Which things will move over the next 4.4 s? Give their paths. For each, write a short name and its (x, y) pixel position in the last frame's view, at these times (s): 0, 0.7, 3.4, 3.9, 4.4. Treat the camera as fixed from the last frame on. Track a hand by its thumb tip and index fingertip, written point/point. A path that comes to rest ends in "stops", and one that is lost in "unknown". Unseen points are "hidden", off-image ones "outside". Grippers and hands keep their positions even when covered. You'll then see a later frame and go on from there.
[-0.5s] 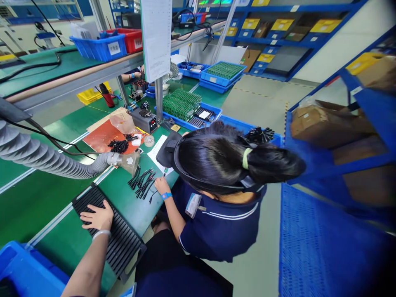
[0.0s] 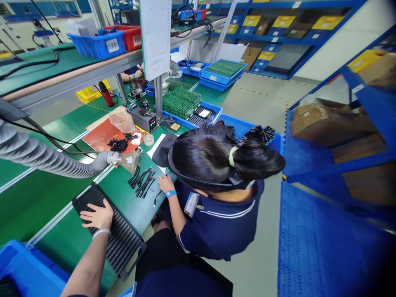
black slotted tray: (108, 224) (109, 224) (100, 223) stops
left hand: (104, 200)/(88, 206) (103, 201)/(88, 206) (117, 227)/(98, 226) (133, 227)/(129, 217) (133, 224)/(129, 218)

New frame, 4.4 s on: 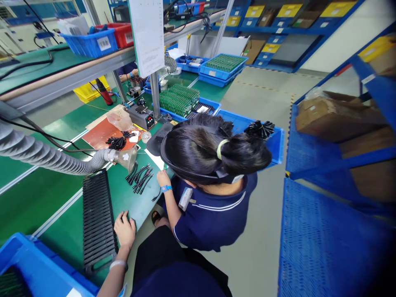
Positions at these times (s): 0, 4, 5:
right hand: (160, 175)/(161, 172) (155, 166)/(156, 163) (156, 164)/(157, 162)

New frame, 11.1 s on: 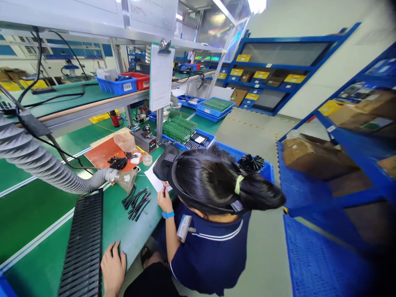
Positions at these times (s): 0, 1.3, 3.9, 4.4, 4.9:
right hand: (157, 194)/(158, 192) (157, 188)/(153, 189) (148, 197)/(148, 191) stops

